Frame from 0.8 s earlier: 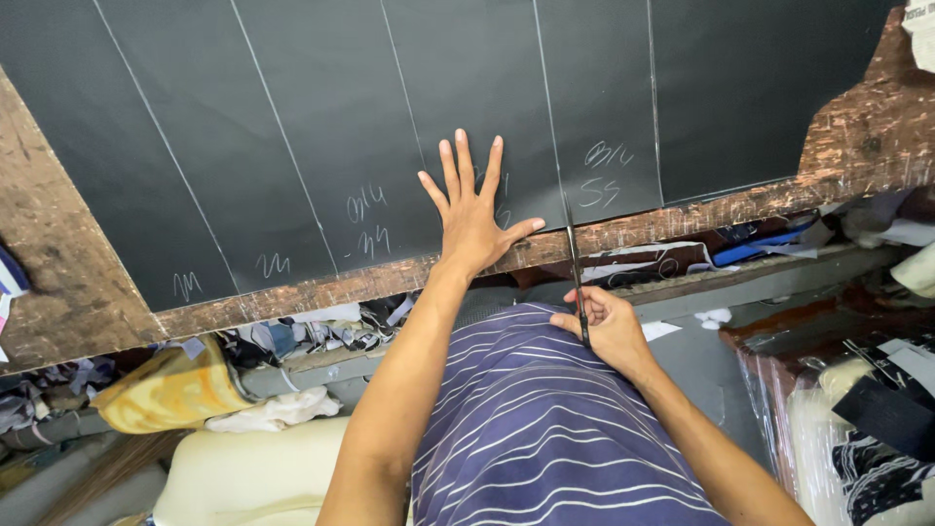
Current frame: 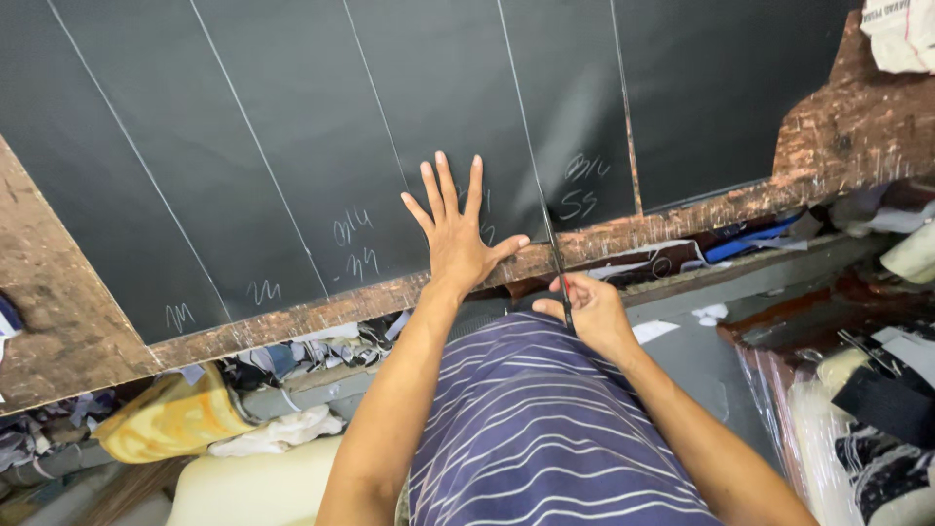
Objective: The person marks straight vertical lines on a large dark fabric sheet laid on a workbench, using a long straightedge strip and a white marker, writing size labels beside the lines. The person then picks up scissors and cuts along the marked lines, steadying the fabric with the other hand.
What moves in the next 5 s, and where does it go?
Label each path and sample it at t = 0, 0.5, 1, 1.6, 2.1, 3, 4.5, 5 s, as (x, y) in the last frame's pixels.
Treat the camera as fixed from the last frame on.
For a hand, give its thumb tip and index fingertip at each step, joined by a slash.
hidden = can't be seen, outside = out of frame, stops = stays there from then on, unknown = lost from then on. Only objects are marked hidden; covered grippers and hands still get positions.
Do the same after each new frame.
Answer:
red and black handled scissors: (558, 260) (550, 231) (544, 200) (531, 149) (518, 85) outside outside outside
left hand: (530, 245)/(475, 158) (530, 244)/(475, 157) (527, 242)/(474, 155) (527, 244)/(475, 157) (526, 241)/(475, 158) (526, 240)/(477, 161) (528, 58)/(482, 18) outside
right hand: (537, 307)/(552, 297) (530, 283)/(543, 273) (521, 250)/(534, 241) (510, 200)/(524, 192) (495, 142)/(511, 136) (471, 30)/(487, 32) outside outside

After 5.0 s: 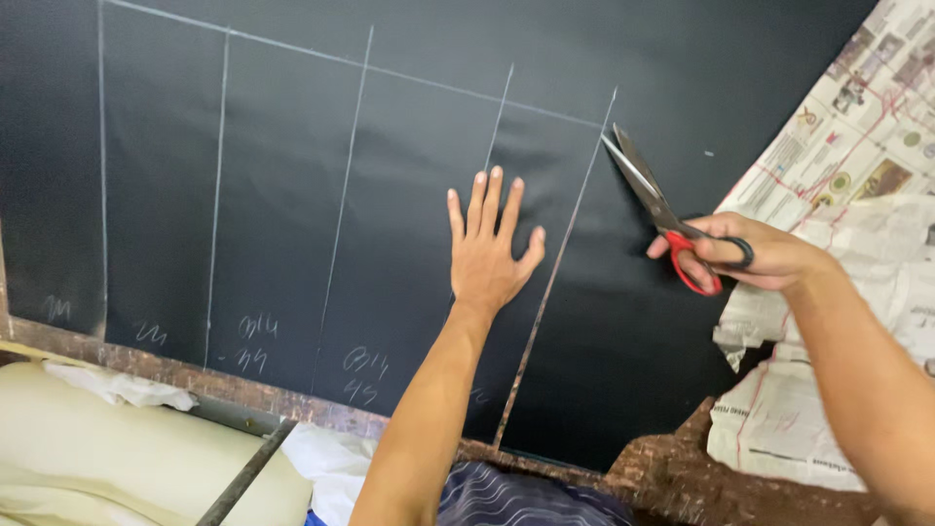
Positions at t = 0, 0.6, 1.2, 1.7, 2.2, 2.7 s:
red and black handled scissors: (668, 219) (689, 176) (696, 161) (643, 143) (589, 127) (550, 114)
left hand: (541, 232)/(522, 180) (537, 229)/(538, 193) (538, 230)/(538, 194) (539, 231)/(537, 193) stops
right hand: (692, 249)/(649, 259) (727, 224)/(709, 206) (714, 209)/(713, 187) (665, 194)/(669, 170) (618, 179)/(621, 155) (576, 163)/(584, 140)

